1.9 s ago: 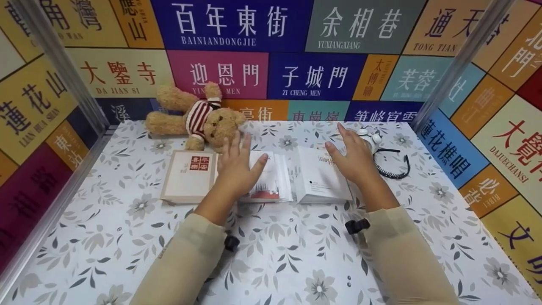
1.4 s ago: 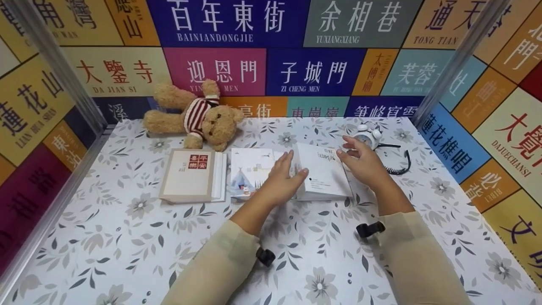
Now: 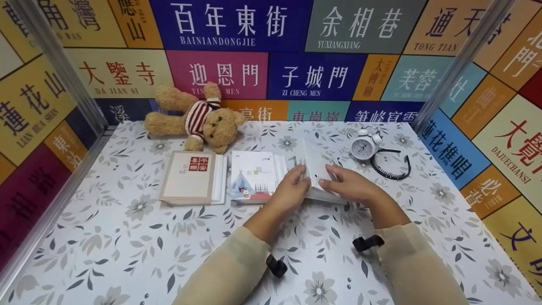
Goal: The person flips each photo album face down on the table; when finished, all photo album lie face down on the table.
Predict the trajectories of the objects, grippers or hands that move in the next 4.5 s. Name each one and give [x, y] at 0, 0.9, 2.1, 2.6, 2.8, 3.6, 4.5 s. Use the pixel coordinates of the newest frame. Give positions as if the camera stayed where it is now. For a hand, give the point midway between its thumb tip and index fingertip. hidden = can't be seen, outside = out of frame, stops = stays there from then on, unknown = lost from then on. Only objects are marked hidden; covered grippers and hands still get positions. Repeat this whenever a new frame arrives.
left hand: [313, 167] [324, 161] [315, 175] [314, 173] [310, 170] [242, 152] [236, 170]
right hand: [327, 168] [337, 147] [347, 156] [345, 160] [345, 155] [283, 152] [273, 172]

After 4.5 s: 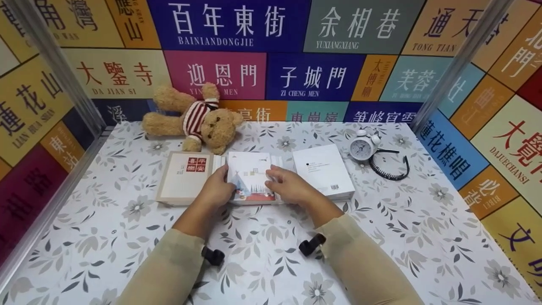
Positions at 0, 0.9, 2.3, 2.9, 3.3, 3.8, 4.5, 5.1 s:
blue-spined illustrated photo album: [254, 177] [255, 168] [266, 169] [261, 175] stops
left hand: [234, 171] [248, 148] [254, 162] [243, 160] [240, 158] [225, 149] [169, 149] [167, 161]
right hand: [271, 172] [262, 160] [283, 154] [286, 164] [282, 165] [264, 157] [215, 166] [207, 177]

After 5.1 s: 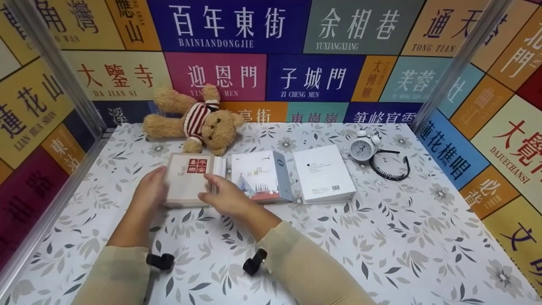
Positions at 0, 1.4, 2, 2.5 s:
beige photo album with red characters: [193, 180] [205, 171] [206, 172] [204, 176]
left hand: [168, 162] [202, 155] [203, 156] [189, 166]
right hand: [208, 178] [216, 153] [220, 157] [228, 161]

